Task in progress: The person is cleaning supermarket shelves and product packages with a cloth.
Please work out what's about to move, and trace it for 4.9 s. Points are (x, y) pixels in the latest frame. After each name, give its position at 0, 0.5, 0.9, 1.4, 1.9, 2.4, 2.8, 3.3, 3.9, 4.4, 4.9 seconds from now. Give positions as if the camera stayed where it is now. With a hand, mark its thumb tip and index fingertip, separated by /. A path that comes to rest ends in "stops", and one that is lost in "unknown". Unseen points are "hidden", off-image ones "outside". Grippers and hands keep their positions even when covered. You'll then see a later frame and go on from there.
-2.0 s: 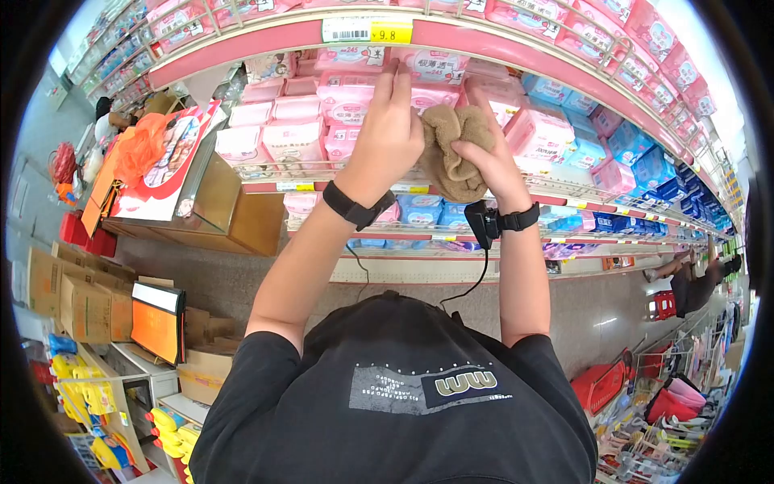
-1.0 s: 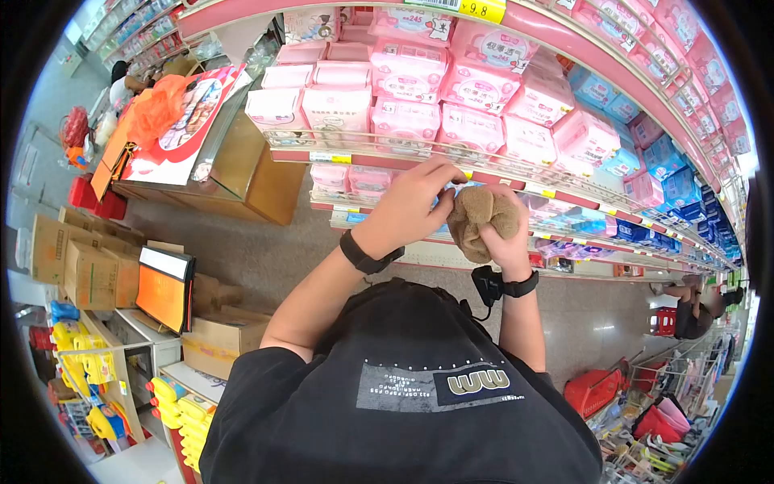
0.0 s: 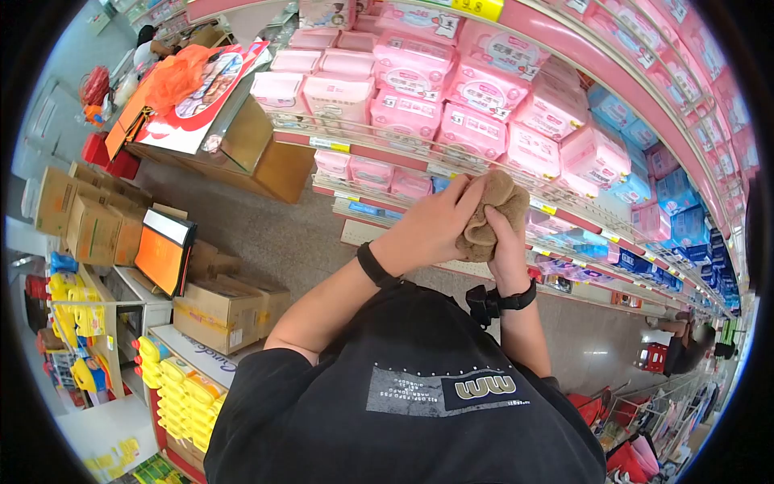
brown cleaning cloth: (493, 214) (516, 231) (543, 254) (550, 259) (556, 247) (586, 231) (591, 217) (588, 216) (589, 216) (588, 217) (585, 222)
pink and white cotton pad pack: (550, 110) (550, 110) (550, 110) (550, 110) (550, 110) (550, 110) (567, 122) (576, 128) (572, 138) (567, 137) (574, 140)
left hand: (474, 245)/(483, 178) (495, 244)/(511, 209) (515, 269)/(550, 235) (522, 284)/(577, 242) (550, 187)/(575, 165) (550, 113)/(572, 92) (549, 116)/(575, 91) (558, 114)/(579, 93) (554, 136)/(569, 114) (548, 140)/(567, 115) (558, 142)/(581, 110)
right hand: (487, 207)/(492, 182) (533, 247)/(507, 210) (536, 251)/(536, 220) (527, 259)/(548, 223) (547, 252)/(572, 215) (574, 238)/(604, 200) (581, 219)/(614, 187) (578, 220)/(611, 185) (581, 221)/(610, 182) (581, 223)/(606, 180) (578, 227)/(610, 184)

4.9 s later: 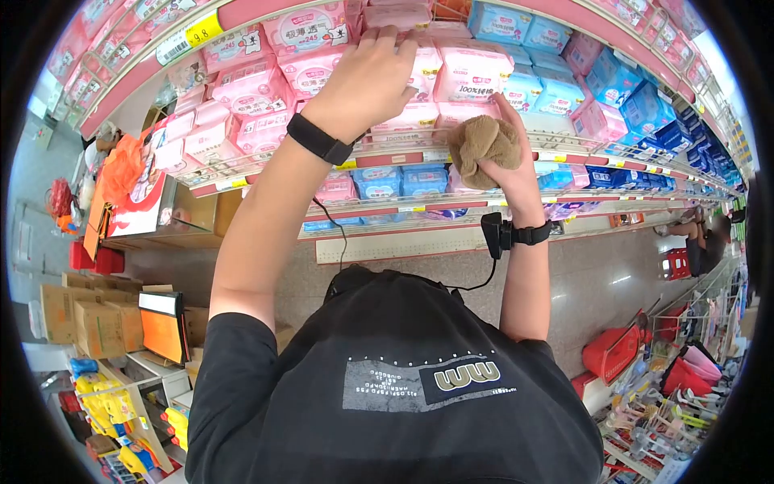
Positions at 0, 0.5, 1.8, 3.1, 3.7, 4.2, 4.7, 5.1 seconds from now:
brown cleaning cloth: (484, 150) (511, 179) (379, 242) (405, 207) (370, 274) (337, 259) (289, 219) (256, 236)
blue sanitary pad pack: (377, 181) (377, 181) (377, 181) (370, 179) (323, 230) (281, 231) (276, 231) (277, 253)
pink and white cotton pad pack: (422, 70) (400, 73) stops
left hand: (407, 82)/(413, 37) (355, 99)/(368, 69) (349, 264)/(342, 254) (364, 197)/(345, 182) (286, 219)/(314, 201) (229, 220)/(275, 205) (239, 224)/(273, 202) (268, 217)/(289, 195)
right hand: (476, 159)/(498, 96) (501, 178)/(517, 142) (368, 256)/(376, 224) (404, 219)/(398, 174) (372, 297)/(362, 232) (330, 279)/(332, 223) (289, 233)/(286, 195) (265, 247)/(252, 216)

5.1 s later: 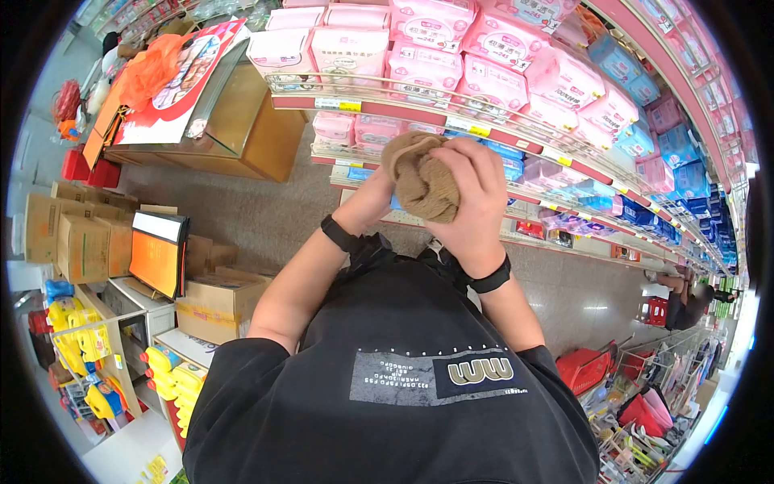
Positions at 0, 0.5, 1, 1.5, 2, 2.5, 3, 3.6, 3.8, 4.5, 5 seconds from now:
brown cleaning cloth: (421, 177) (424, 188) (471, 177) (439, 201) (499, 184) (486, 192) (470, 172) (421, 190) (464, 173) (484, 186) (482, 180)
blue sanitary pad pack: (399, 200) (426, 144) (427, 158) (423, 148) (431, 164) (431, 171) (427, 175) (427, 148) (414, 171) (420, 179) (425, 168)
left hand: (416, 157)/(431, 141) (385, 133)/(435, 145) (396, 136)/(426, 129) (372, 126)/(425, 130) (376, 133)/(426, 130) (422, 174)/(420, 147) (422, 196)/(430, 145) (415, 188)/(414, 142) (409, 188)/(410, 143) (404, 169)/(402, 146) (408, 163)/(400, 136)
right hand: (420, 192)/(436, 153) (428, 209)/(431, 180) (457, 191)/(482, 162) (434, 218)/(442, 194) (480, 190)/(502, 162) (473, 207)/(490, 173) (464, 189)/(488, 154) (426, 209)/(440, 169) (462, 190)/(482, 156) (454, 203)/(478, 165) (449, 195)/(481, 161)

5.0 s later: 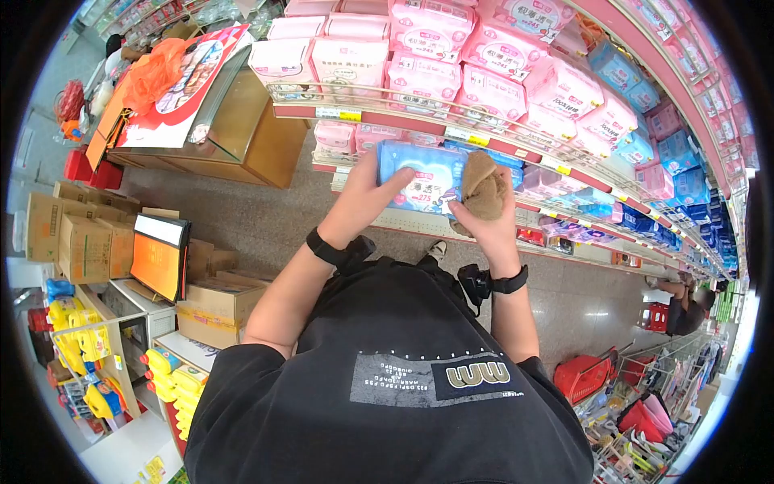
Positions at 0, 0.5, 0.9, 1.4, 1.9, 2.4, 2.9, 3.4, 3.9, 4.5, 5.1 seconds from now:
brown cleaning cloth: (480, 190) (463, 187) (463, 200) (460, 191) (431, 213) (478, 205) (482, 200) (485, 202) (492, 212) (492, 215) (498, 204)
blue sanitary pad pack: (423, 178) (411, 171) (409, 185) (418, 198) (428, 166) (418, 180) (439, 179) (431, 161) (447, 181) (447, 188) (427, 135)
left hand: (408, 174)/(400, 146) (420, 201)/(389, 127) (417, 203)/(402, 138) (412, 177)/(419, 148) (404, 163)/(421, 161) (380, 147)/(417, 141) (415, 163)/(414, 138) (425, 212)/(421, 131) (436, 222)/(454, 147) (434, 226)/(455, 155) (408, 139)/(418, 114)
right hand: (448, 205)/(479, 172) (436, 202)/(467, 176) (441, 217)/(465, 174) (448, 204)/(473, 162) (438, 238)/(437, 200) (458, 221)/(476, 184) (459, 213)/(479, 178) (466, 212)/(492, 173) (466, 213)/(493, 174) (465, 215)/(494, 177) (478, 212)/(511, 183)

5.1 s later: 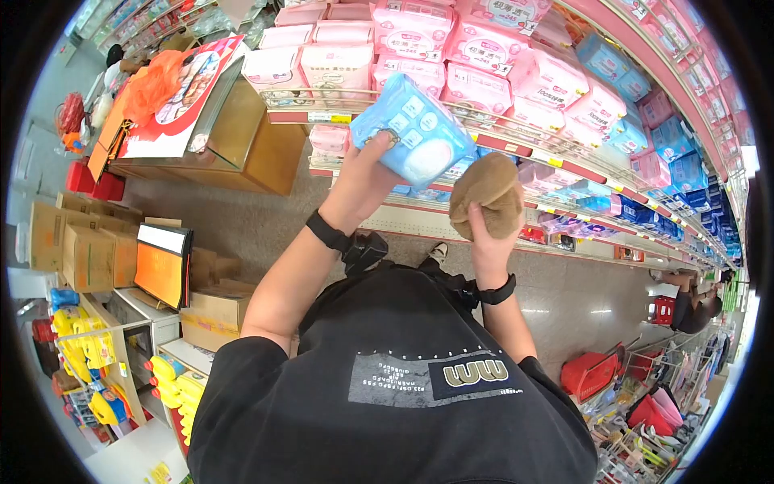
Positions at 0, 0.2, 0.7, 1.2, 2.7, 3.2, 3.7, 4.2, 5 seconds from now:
brown cleaning cloth: (486, 196) (481, 197) (474, 191) (466, 155) (490, 184) (494, 192) (456, 185) (500, 200) (532, 204)
blue sanitary pad pack: (411, 132) (426, 146) (406, 169) (406, 167) (428, 163) (426, 166) (417, 188) (424, 196) (465, 188)
left hand: (391, 136)/(403, 112) (399, 151)/(415, 126) (356, 173)/(387, 152) (382, 174)/(408, 153) (387, 148)/(406, 135) (412, 195)/(399, 143) (416, 200)/(424, 156) (410, 212)/(407, 177) (441, 177)/(429, 171)
right hand: (466, 205)/(498, 175) (454, 205)/(484, 172) (447, 203)/(473, 167) (453, 167)/(475, 141) (481, 184)/(492, 161) (476, 199)/(499, 170) (444, 209)/(468, 169) (483, 211)/(512, 184) (527, 211)/(531, 184)

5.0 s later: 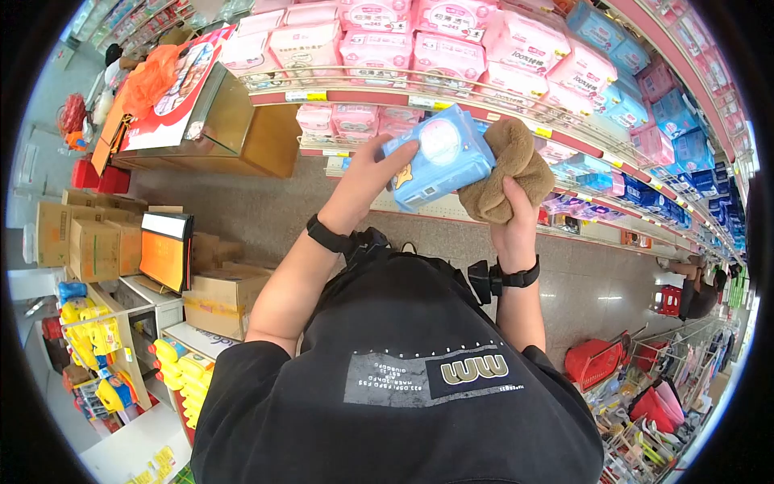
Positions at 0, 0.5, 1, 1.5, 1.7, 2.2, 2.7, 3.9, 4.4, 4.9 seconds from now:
brown cleaning cloth: (510, 172) (526, 180) (523, 186) (525, 183) (510, 189) (536, 188) (555, 209) (532, 143) (506, 170) (543, 158)
blue sanitary pad pack: (438, 156) (463, 168) (461, 169) (446, 136) (442, 128) (481, 154) (505, 169) (485, 151) (489, 131) (503, 152)
left hand: (409, 145)/(402, 141) (436, 137)/(450, 139) (434, 138)/(449, 148) (434, 168)/(437, 123) (447, 168)/(427, 121) (461, 191)/(439, 120) (497, 201)/(499, 135) (478, 159)/(492, 127) (476, 151)/(485, 110) (495, 175)/(485, 112)
right hand: (503, 179)/(510, 151) (526, 183)/(524, 154) (523, 196)/(521, 162) (528, 195)/(526, 162) (514, 203)/(513, 167) (533, 196)/(535, 162) (547, 226)/(555, 176) (523, 163)/(545, 131) (499, 187)/(521, 151) (520, 159)/(531, 135)

